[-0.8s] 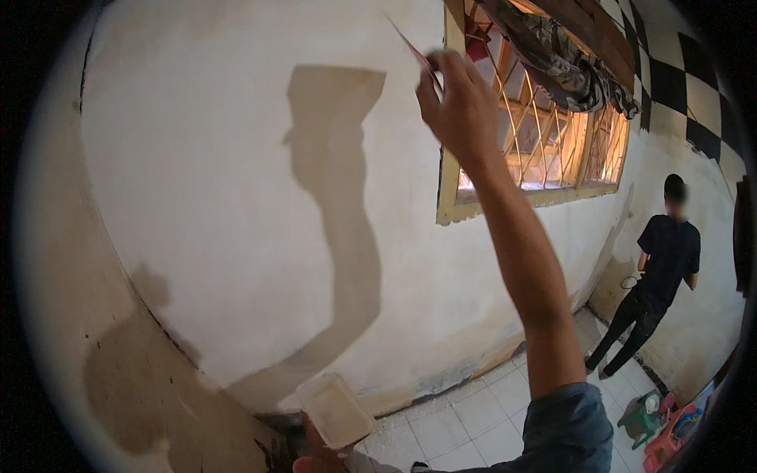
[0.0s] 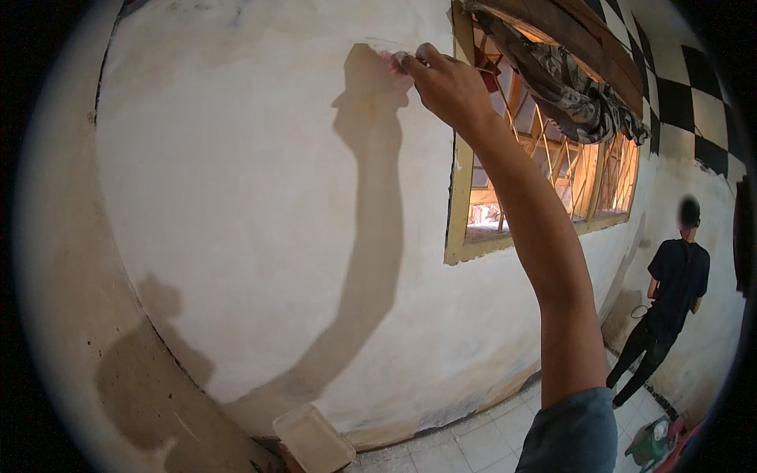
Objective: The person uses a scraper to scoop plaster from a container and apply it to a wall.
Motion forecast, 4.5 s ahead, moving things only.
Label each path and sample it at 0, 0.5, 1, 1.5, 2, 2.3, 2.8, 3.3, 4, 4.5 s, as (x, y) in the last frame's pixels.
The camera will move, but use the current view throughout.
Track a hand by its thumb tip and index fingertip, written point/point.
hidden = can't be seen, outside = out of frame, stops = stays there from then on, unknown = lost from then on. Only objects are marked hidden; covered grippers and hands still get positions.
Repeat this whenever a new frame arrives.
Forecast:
red plastic scraper: (390, 57) (412, 93) (330, 95) (441, 97) (385, 202) (396, 176) (402, 200) (412, 333) (357, 430) (346, 433)
white rectangular plaster container: hidden hidden hidden hidden hidden hidden (320, 449) (336, 440) (340, 434) (346, 437)
right hand: (415, 82)/(403, 69) (416, 130)/(405, 108) (348, 125)/(337, 101) (447, 115)/(443, 98) (380, 234)/(384, 211) (403, 192)/(411, 172) (399, 230)/(405, 216) (422, 348)/(423, 340) (373, 416)/(374, 411) (359, 424)/(360, 417)

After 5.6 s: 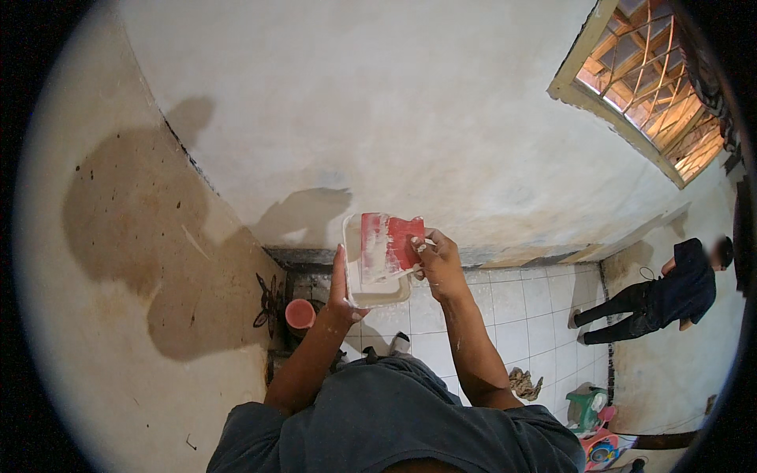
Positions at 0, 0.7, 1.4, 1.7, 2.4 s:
red plastic scraper: (390, 246) (389, 257) (422, 252) (423, 253) (432, 245)
white rectangular plaster container: (375, 261) (389, 262) (396, 259) (412, 258) (421, 255)
left hand: (338, 248)/(374, 236) (350, 247)/(384, 232) (360, 246)/(397, 234) (378, 245)/(412, 234) (387, 244)/(419, 234)
right hand: (415, 239)/(411, 239) (406, 253)/(410, 244) (441, 246)/(443, 239) (443, 244)/(443, 236) (450, 235)/(449, 232)

